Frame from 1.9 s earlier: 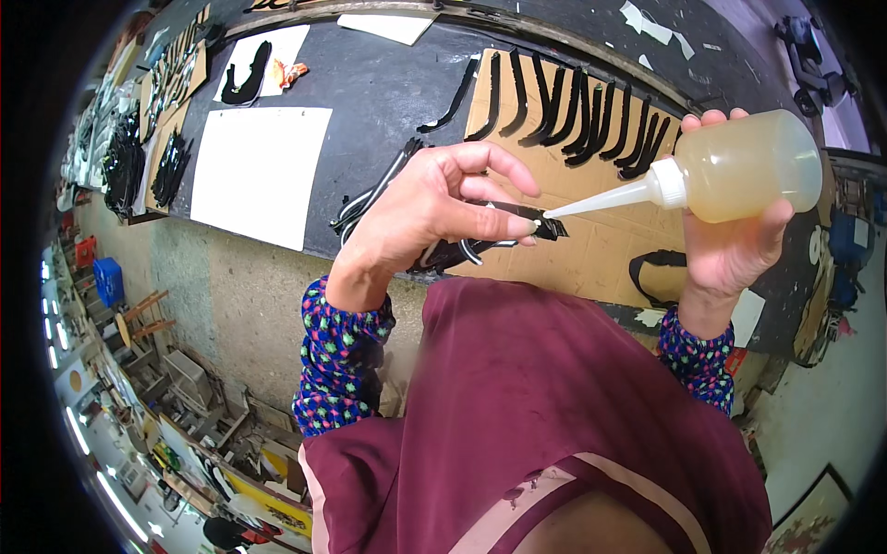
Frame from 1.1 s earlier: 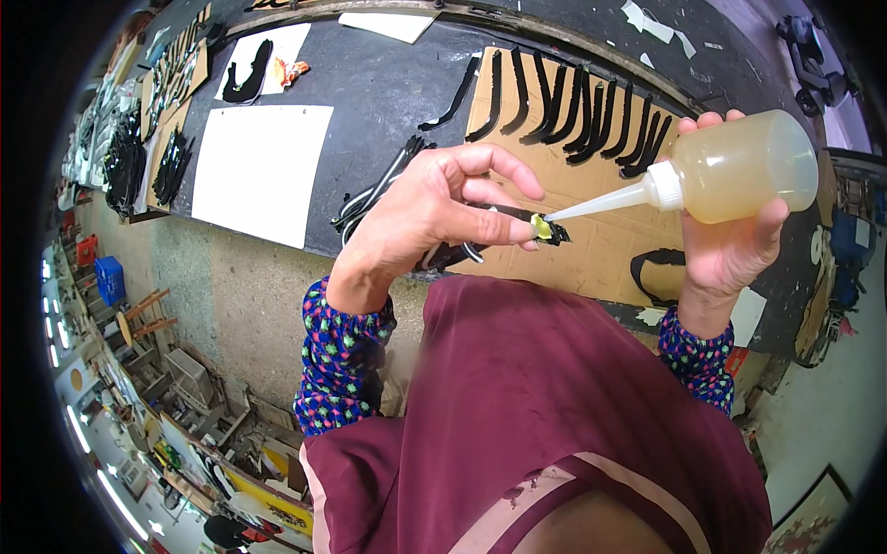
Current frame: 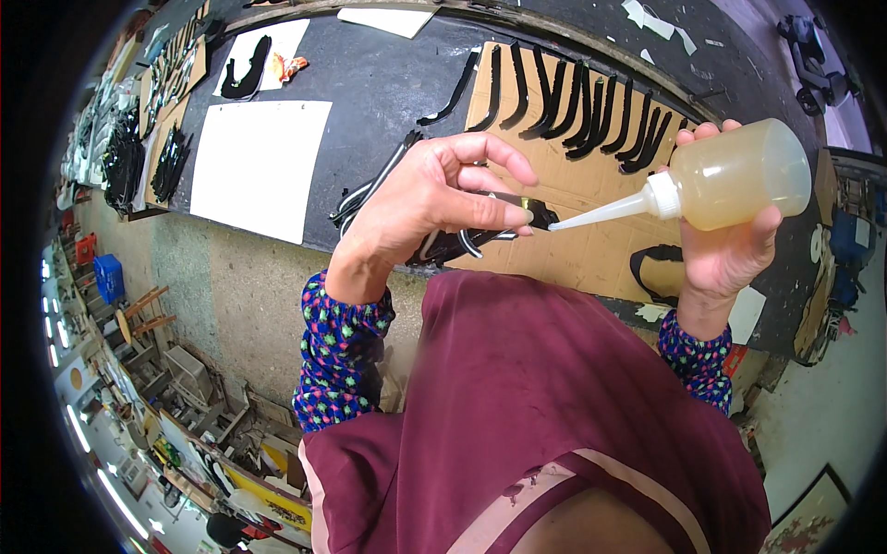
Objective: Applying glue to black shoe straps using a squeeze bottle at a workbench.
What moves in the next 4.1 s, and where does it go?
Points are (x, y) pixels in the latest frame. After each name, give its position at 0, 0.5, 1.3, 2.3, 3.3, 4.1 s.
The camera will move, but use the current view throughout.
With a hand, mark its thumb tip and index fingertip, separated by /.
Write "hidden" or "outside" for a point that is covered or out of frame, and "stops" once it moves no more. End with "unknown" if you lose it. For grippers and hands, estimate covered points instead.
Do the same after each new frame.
translucent glue squeeze bottle: (725, 176) (735, 178) (764, 303) (755, 298) (706, 213) (661, 176)
black curved shoe strap: (507, 202) (543, 210) (705, 216) (786, 207) (753, 192) hidden
black curved shoe strap: hidden hidden hidden hidden (472, 178) (407, 223)
left hand: (516, 215)/(523, 180) (517, 220)/(522, 184) (606, 182)/(600, 166) (734, 194)/(735, 179) (475, 199)/(460, 189) (418, 222)/(431, 201)
right hand: (781, 220)/(724, 123) (795, 221)/(741, 129) (777, 322)/(770, 290) (766, 313)/(758, 292) (740, 227)/(711, 193) (725, 210)/(657, 117)

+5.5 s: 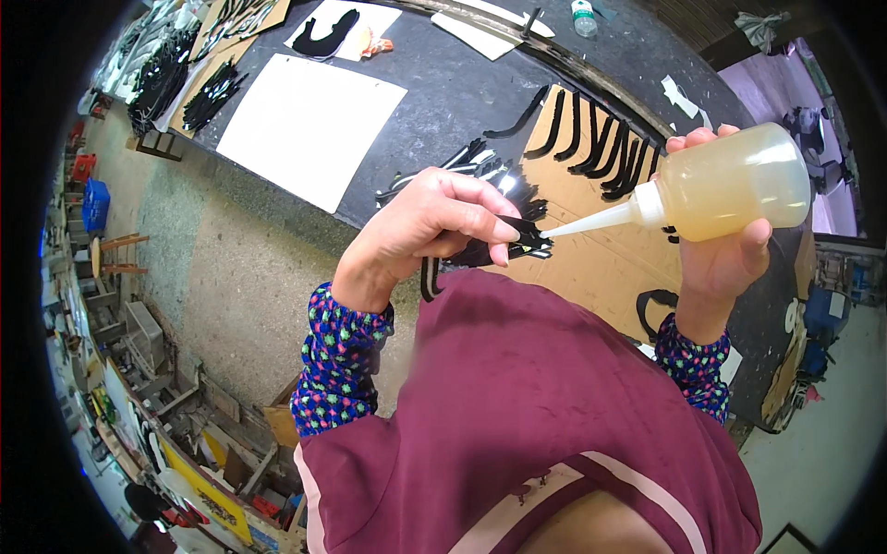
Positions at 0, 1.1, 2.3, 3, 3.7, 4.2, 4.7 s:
translucent glue squeeze bottle: (718, 184) (713, 172) (712, 176) (713, 185) (713, 185) (729, 247) (737, 291)
black curved shoe strap: (464, 234) (490, 194) (496, 186) (517, 178) (549, 171) (533, 165) (596, 150)
left hand: (498, 227)/(508, 220) (511, 223)/(520, 214) (514, 216)/(522, 210) (518, 209)/(527, 204) (518, 210)/(526, 206) (475, 156)/(487, 160) (556, 142)/(551, 137)
right hand: (766, 229)/(719, 125) (766, 210)/(719, 118) (759, 209)/(714, 125) (758, 217)/(714, 137) (760, 214)/(716, 140) (753, 260)/(730, 224) (755, 301)/(744, 278)

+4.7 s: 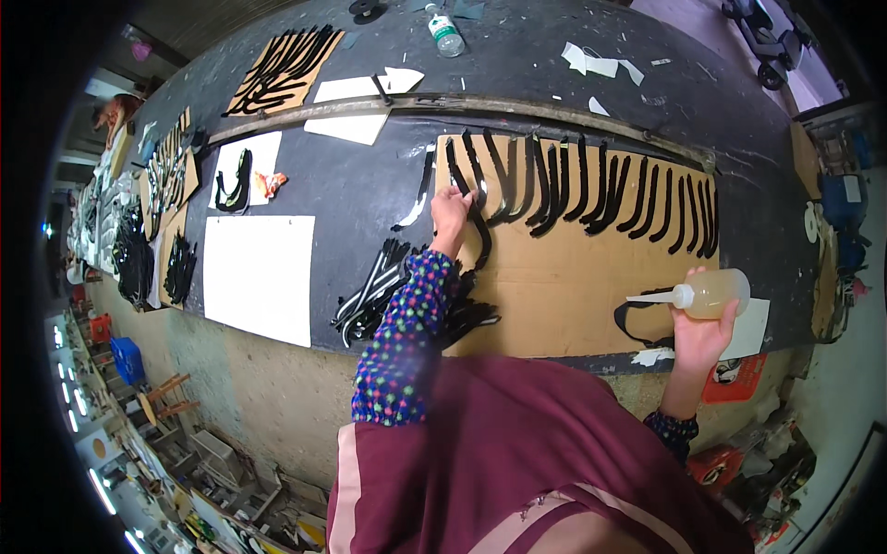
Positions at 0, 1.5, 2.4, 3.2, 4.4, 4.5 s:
translucent glue squeeze bottle: (711, 294) (628, 302) (625, 295) (601, 354) (588, 332) (589, 332)
black curved shoe strap: (478, 222) (444, 242) stops
black curved shoe strap: hidden hidden (470, 337) (401, 371) (392, 371) (392, 371)
left hand: (469, 195)/(463, 191) (453, 300)/(445, 288) (479, 338)/(478, 343) (421, 377)/(424, 367) (418, 381)/(421, 375) (419, 381)/(422, 375)
right hand: (735, 301)/(718, 272) (664, 310)/(632, 264) (662, 306)/(627, 258) (630, 438)/(615, 259) (624, 410)/(603, 237) (625, 407)/(603, 237)

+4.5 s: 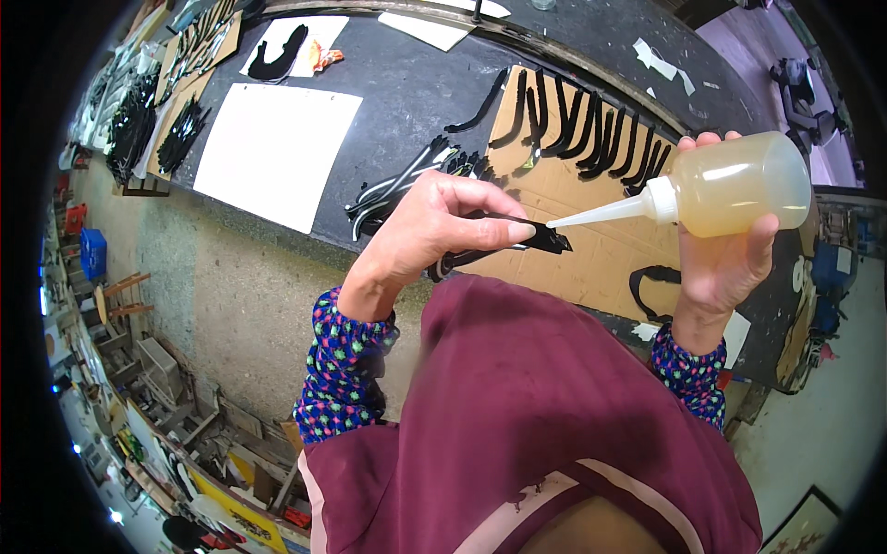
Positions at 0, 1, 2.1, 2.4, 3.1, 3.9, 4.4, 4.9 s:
translucent glue squeeze bottle: (726, 187) (720, 182) (718, 192) (720, 192) (721, 193) (718, 199) stops
black curved shoe strap: (482, 217) (486, 199) (498, 193) (506, 193) (520, 205) (516, 204) (512, 201) (526, 208)
left hand: (516, 232)/(516, 229) (513, 224)/(513, 219) (522, 212)/(519, 211) (525, 215)/(523, 214) (535, 228)/(535, 222) (524, 227)/(523, 222) stops
right hand: (778, 223)/(729, 132) (768, 215)/(722, 130) (763, 222)/(717, 147) (764, 224)/(722, 145) (765, 223)/(723, 147) (762, 228)/(721, 153) (757, 231)/(713, 161) (759, 227)/(715, 164)

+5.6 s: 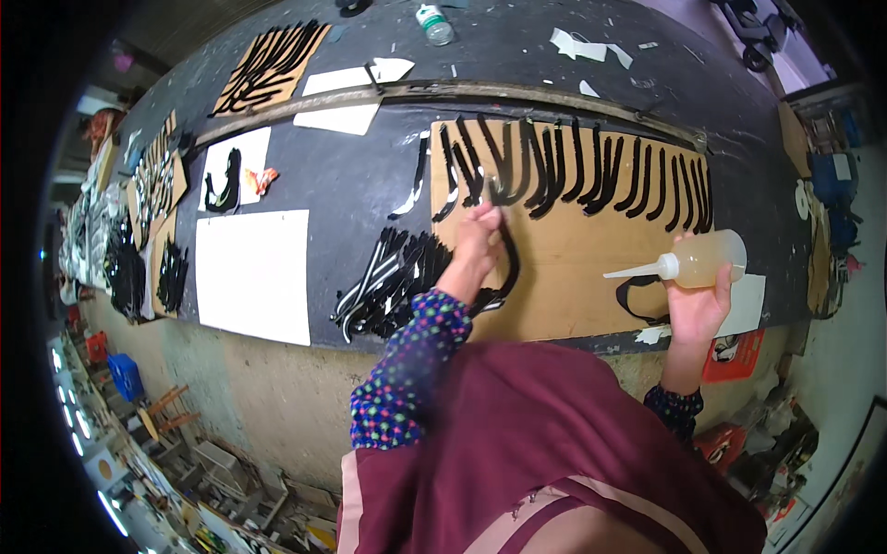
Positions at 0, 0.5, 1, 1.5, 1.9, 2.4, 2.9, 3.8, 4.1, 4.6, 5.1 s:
translucent glue squeeze bottle: (704, 259) (708, 262) (708, 257) (657, 261) (656, 274) (666, 276) (660, 270) (651, 259) (647, 263) (580, 259) (423, 315)
black curved shoe strap: (509, 249) (581, 170) (565, 176) (557, 205) stops
black curved shoe strap: hidden hidden hidden hidden hidden hidden (390, 268) (445, 304) (446, 349) (447, 355) (329, 388)
left hand: (495, 210)/(491, 203) (569, 183)/(564, 175) (551, 195)/(554, 182) (441, 299)/(427, 290) (416, 287)/(403, 284) (406, 270)/(398, 266) (396, 265)/(392, 262) (461, 307)/(471, 270) (477, 326)/(485, 319) (471, 352)/(486, 337) (325, 384)/(329, 364)
right hand: (729, 266)/(710, 236) (728, 269)/(715, 244) (731, 261)/(716, 235) (688, 262)/(658, 231) (693, 279)/(664, 241) (702, 284)/(672, 244) (696, 278)/(667, 236) (706, 279)/(653, 212) (697, 278)/(649, 219) (623, 256)/(561, 228) (433, 293)/(409, 307)

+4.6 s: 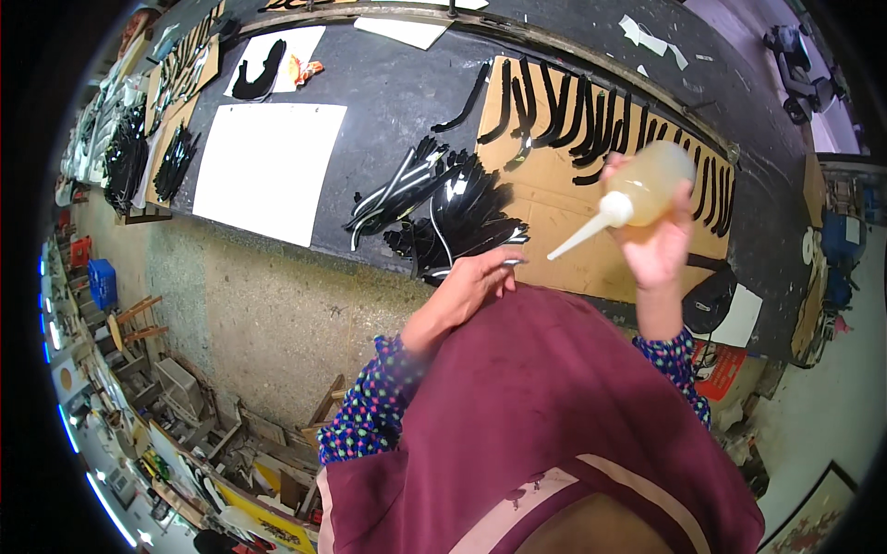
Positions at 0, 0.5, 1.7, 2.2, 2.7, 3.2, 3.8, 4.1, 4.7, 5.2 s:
translucent glue squeeze bottle: (647, 186) (452, 226) (537, 166) (651, 195) (638, 180) (635, 181) (647, 186) (664, 172) (647, 170) (646, 166)
black curved shoe strap: (474, 269) (337, 273) (370, 329) (373, 321) (378, 304) (377, 298) (380, 295) (382, 295) (382, 292) (385, 288)
left hand: (501, 271)/(520, 258) (336, 266)/(346, 245) (372, 308)/(376, 294) (403, 310)/(404, 294) (409, 292)/(415, 282) (408, 285)/(414, 270) (413, 279)/(420, 272) (418, 285)/(424, 275) (423, 290)/(429, 274) (425, 284)/(430, 268)
right hand: (690, 188)/(631, 157) (471, 203)/(437, 217) (577, 151)/(517, 138) (732, 248)/(641, 107) (706, 238)/(622, 91) (695, 231)/(620, 94) (704, 233)/(637, 110) (738, 222)/(652, 96) (716, 219)/(636, 88) (713, 212)/(639, 90)

